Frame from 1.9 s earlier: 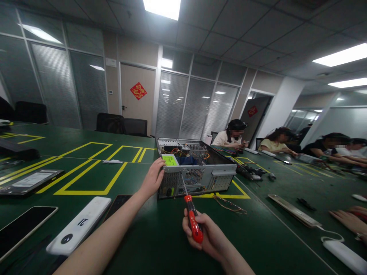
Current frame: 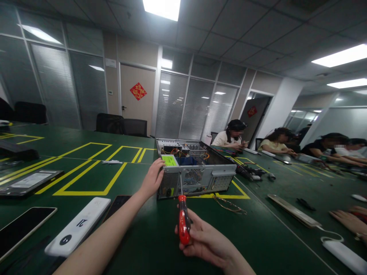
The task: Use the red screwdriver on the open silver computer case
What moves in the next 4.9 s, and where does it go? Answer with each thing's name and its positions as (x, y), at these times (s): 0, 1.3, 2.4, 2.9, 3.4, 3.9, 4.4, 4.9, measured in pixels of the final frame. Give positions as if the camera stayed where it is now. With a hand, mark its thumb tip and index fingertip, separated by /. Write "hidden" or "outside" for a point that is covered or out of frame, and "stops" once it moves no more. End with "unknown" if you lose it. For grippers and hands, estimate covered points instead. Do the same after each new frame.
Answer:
red and black screwdriver: (182, 205) (173, 227) (174, 224) (172, 224) (168, 229) (173, 224) stops
right hand: (190, 231)/(179, 209) (176, 239)/(172, 240) (176, 232)/(173, 235) (172, 231)/(173, 233) (170, 231)/(163, 236) (177, 224)/(171, 233) (174, 228)/(173, 233) (177, 225)/(175, 232)

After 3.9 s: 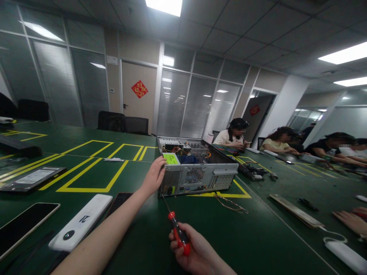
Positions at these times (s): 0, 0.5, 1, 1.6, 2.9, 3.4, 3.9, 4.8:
red and black screwdriver: (174, 222) (173, 222) (175, 221) (175, 221) (190, 207) (191, 206) (191, 205) (194, 203)
right hand: (178, 222)/(173, 230) (175, 226)/(174, 231) (178, 222)/(176, 229) (178, 221)/(174, 229) (193, 209)/(185, 211) (194, 207)/(188, 209) (195, 205)/(187, 209) (199, 202)/(191, 204)

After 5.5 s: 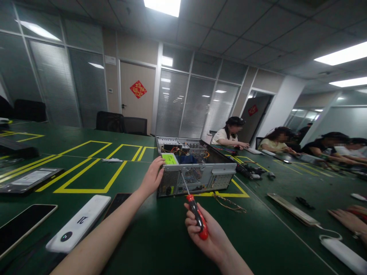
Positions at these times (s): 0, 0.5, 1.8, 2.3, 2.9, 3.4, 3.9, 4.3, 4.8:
red and black screwdriver: (192, 204) (193, 204) (193, 204) (192, 204) (181, 224) (183, 221) (183, 221) (184, 222) (190, 218)
right hand: (196, 202)/(187, 205) (197, 202)/(189, 206) (194, 204)/(193, 210) (195, 203)/(188, 206) (183, 219)/(179, 226) (184, 217)/(180, 223) (184, 217)/(180, 223) (189, 226)/(181, 223) (192, 220)/(188, 225)

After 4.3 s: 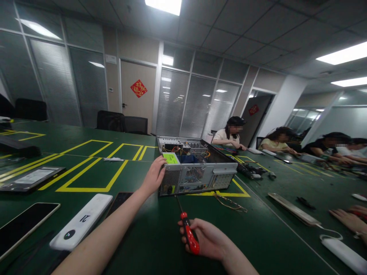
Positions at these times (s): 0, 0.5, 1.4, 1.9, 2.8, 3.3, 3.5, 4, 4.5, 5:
red and black screwdriver: (185, 222) (191, 217) (191, 218) (186, 220) (185, 222) (189, 220) (186, 221) (188, 222) (183, 212) (179, 205)
right hand: (190, 225)/(182, 223) (193, 219)/(189, 225) (195, 226)/(191, 228) (199, 237)/(186, 220) (194, 237)/(187, 228) (193, 225)/(187, 228) (195, 235)/(186, 229) (194, 236)/(188, 233) (189, 229)/(180, 224) (184, 218)/(178, 216)

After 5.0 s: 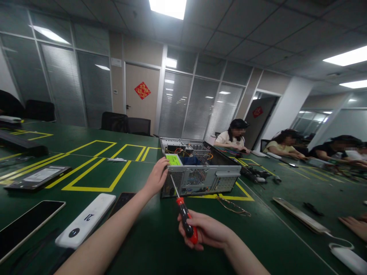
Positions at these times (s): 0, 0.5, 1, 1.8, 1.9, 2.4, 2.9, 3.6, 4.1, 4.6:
red and black screwdriver: (182, 207) (179, 204) (170, 207) (177, 210) (177, 208) (177, 209) (176, 205) (179, 207) (184, 205) (182, 206)
right hand: (186, 220)/(180, 218) (182, 210)/(177, 214) (174, 231)/(164, 214) (179, 229)/(171, 217) (178, 227)/(171, 215) (179, 227)/(171, 216) (188, 229)/(171, 211) (180, 214)/(177, 216) (186, 205)/(183, 212) (186, 203)/(179, 208)

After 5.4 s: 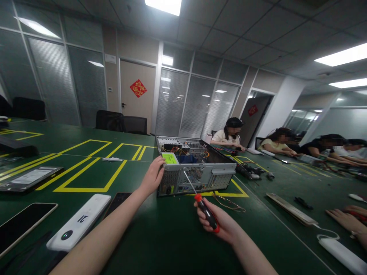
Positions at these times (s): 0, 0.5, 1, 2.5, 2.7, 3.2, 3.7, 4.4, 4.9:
red and black screwdriver: (201, 202) (214, 207) (214, 206) (202, 208) (202, 208) (203, 214) (204, 214) (201, 220) (197, 217)
small metal screw: hidden hidden hidden (184, 183) (184, 183) (183, 183) (187, 183) (179, 198) (177, 196)
left hand: (163, 169)/(167, 163) (185, 197)/(188, 197) (179, 200)/(182, 205) (180, 182)/(182, 179) (180, 182)/(181, 180) (181, 181)/(180, 179) (181, 180)/(181, 176) (162, 168)/(165, 162) (163, 170)/(166, 162)
right hand: (202, 198)/(195, 205) (214, 204)/(209, 210) (214, 203)/(208, 208) (205, 209)/(200, 214) (205, 209)/(199, 213) (205, 209)/(197, 218) (206, 210)/(199, 217) (199, 214)/(197, 225) (197, 212)/(194, 222)

